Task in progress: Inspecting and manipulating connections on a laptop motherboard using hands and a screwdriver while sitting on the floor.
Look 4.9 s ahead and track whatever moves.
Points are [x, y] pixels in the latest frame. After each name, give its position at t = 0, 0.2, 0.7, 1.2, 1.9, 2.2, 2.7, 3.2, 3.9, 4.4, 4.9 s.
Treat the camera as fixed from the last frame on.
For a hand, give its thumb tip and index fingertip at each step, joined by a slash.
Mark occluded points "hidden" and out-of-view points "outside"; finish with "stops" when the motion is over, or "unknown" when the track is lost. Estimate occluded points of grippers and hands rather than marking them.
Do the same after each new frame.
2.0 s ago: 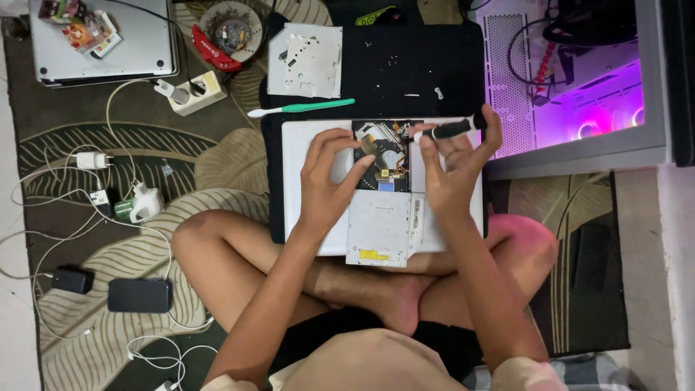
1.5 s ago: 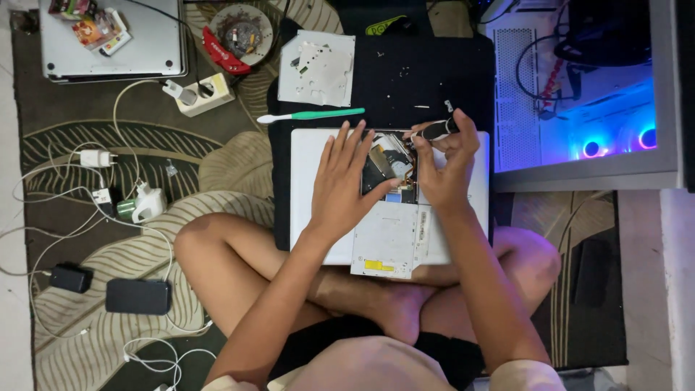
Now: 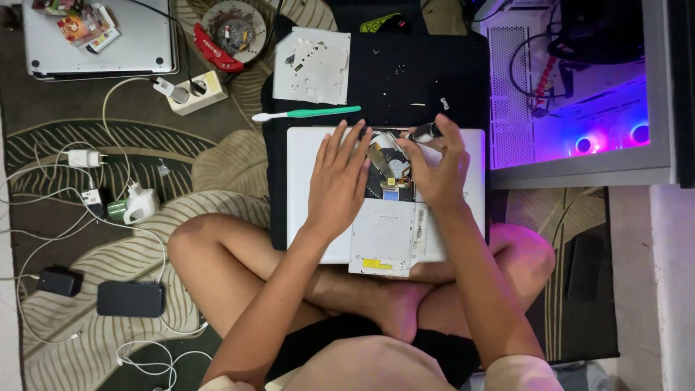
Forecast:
black and white screwdriver: [426, 133] [428, 131] [427, 134] [429, 132] [426, 132] [429, 131] [429, 131] [428, 131] [423, 132] [423, 132] [442, 130]
right hand: [409, 142]/[447, 113] [416, 141]/[451, 109] [408, 143]/[452, 113] [413, 144]/[456, 115] [411, 142]/[451, 110] [413, 141]/[458, 108] [410, 139]/[456, 109] [415, 140]/[449, 110] [410, 140]/[441, 113] [413, 141]/[442, 114] [424, 134]/[476, 111]

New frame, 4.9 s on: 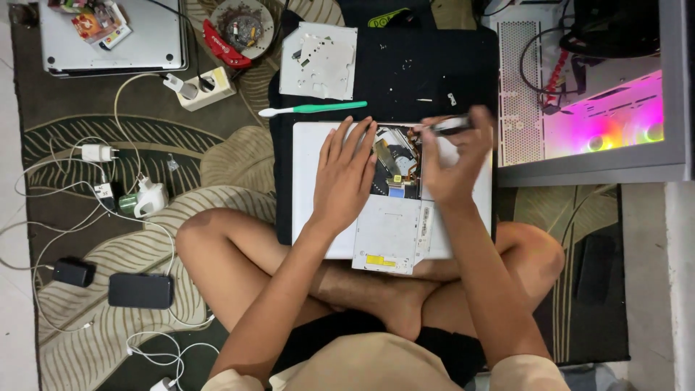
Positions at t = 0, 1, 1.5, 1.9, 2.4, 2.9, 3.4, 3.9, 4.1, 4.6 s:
black and white screwdriver: [447, 126] [487, 129] [416, 166] [428, 166] [433, 156] [432, 161] [422, 169] stops
left hand: [375, 157]/[376, 125] [380, 163]/[394, 141] [389, 180]/[398, 147] [390, 180]/[392, 138] [396, 184]/[390, 178] [394, 183]/[390, 179] [387, 184]/[380, 161] stops
right hand: [429, 130]/[482, 108] [489, 107]/[481, 106] [397, 182]/[413, 170] [404, 170]/[414, 169] [411, 163]/[419, 161] [408, 166]/[413, 165] [403, 175]/[410, 167] stops

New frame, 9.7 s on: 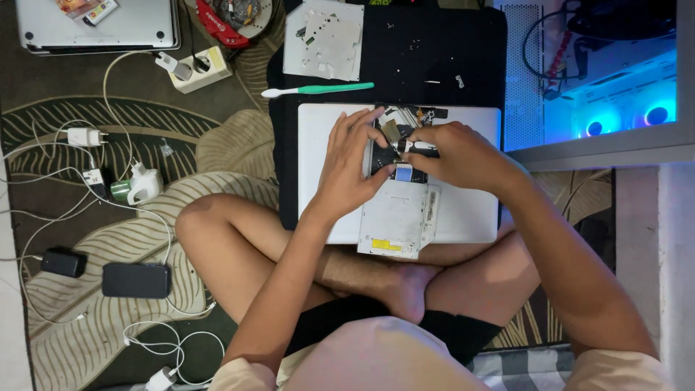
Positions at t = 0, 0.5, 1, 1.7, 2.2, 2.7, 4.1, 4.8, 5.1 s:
black and white screwdriver: [422, 148] [421, 150] [421, 152] [421, 148] [446, 125] [467, 164] [454, 183] stops
left hand: [395, 167]/[383, 146] [394, 167]/[383, 147] [396, 166]/[383, 147] [397, 165]/[383, 146] [400, 166]/[392, 146] [401, 163]/[406, 144] [398, 155]/[399, 133] [387, 168]/[385, 158] [390, 165]/[388, 156]
right hand: [418, 158]/[415, 154] [414, 160]/[410, 155] [415, 162]/[409, 151] [414, 162]/[411, 142] [423, 129]/[431, 97] [444, 166]/[450, 150] [435, 137]/[429, 124] [417, 160]/[409, 139] [410, 157]/[408, 152]

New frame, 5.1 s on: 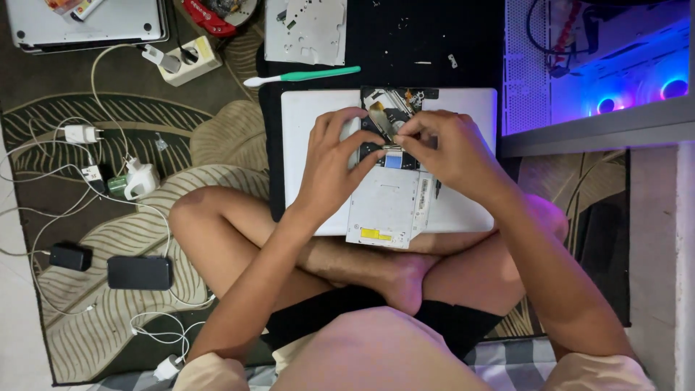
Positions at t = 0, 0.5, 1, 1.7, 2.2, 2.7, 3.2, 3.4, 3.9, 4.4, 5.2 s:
orange ribbon cable: [382, 121] [382, 119] [373, 99] [359, 94] [346, 77] stops
left hand: [383, 153]/[381, 144] [383, 152]/[380, 146] [379, 153]/[368, 133] [379, 152]/[360, 123] [381, 150]/[363, 123] [381, 154]/[364, 123] [387, 155]/[370, 117] [386, 154]/[369, 118] [378, 157]/[370, 120] [378, 160]/[371, 129] [376, 162]/[373, 135]
right hand: [405, 144]/[403, 139] [402, 138]/[401, 134] [382, 86]/[377, 86] [358, 83]/[354, 76] [433, 133]/[391, 118] [428, 126]/[384, 99] [432, 153]/[435, 130] [418, 159]/[420, 140] [395, 157]/[394, 152] [408, 165]/[399, 154] [405, 162]/[404, 148]

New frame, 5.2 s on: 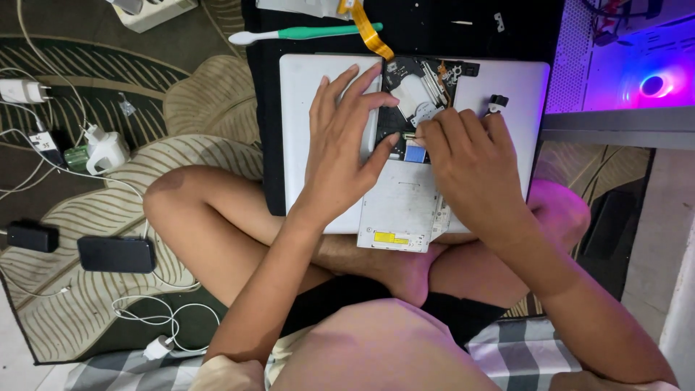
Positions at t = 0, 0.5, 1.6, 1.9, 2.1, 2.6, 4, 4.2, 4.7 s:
black and white screwdriver: [496, 105] [496, 105] [487, 140] [510, 138] [535, 165] [483, 203] [478, 199] stops
left hand: [394, 138]/[393, 105] [394, 138]/[393, 107] [404, 139]/[393, 135] stops
right hand: [429, 139]/[429, 122] [440, 143]/[433, 121] [479, 135]/[520, 111] [499, 143]/[568, 92] [514, 172]/[567, 144] [457, 209]/[490, 205] [455, 205]/[466, 182] [454, 204]/[465, 181] [456, 200]/[466, 175]

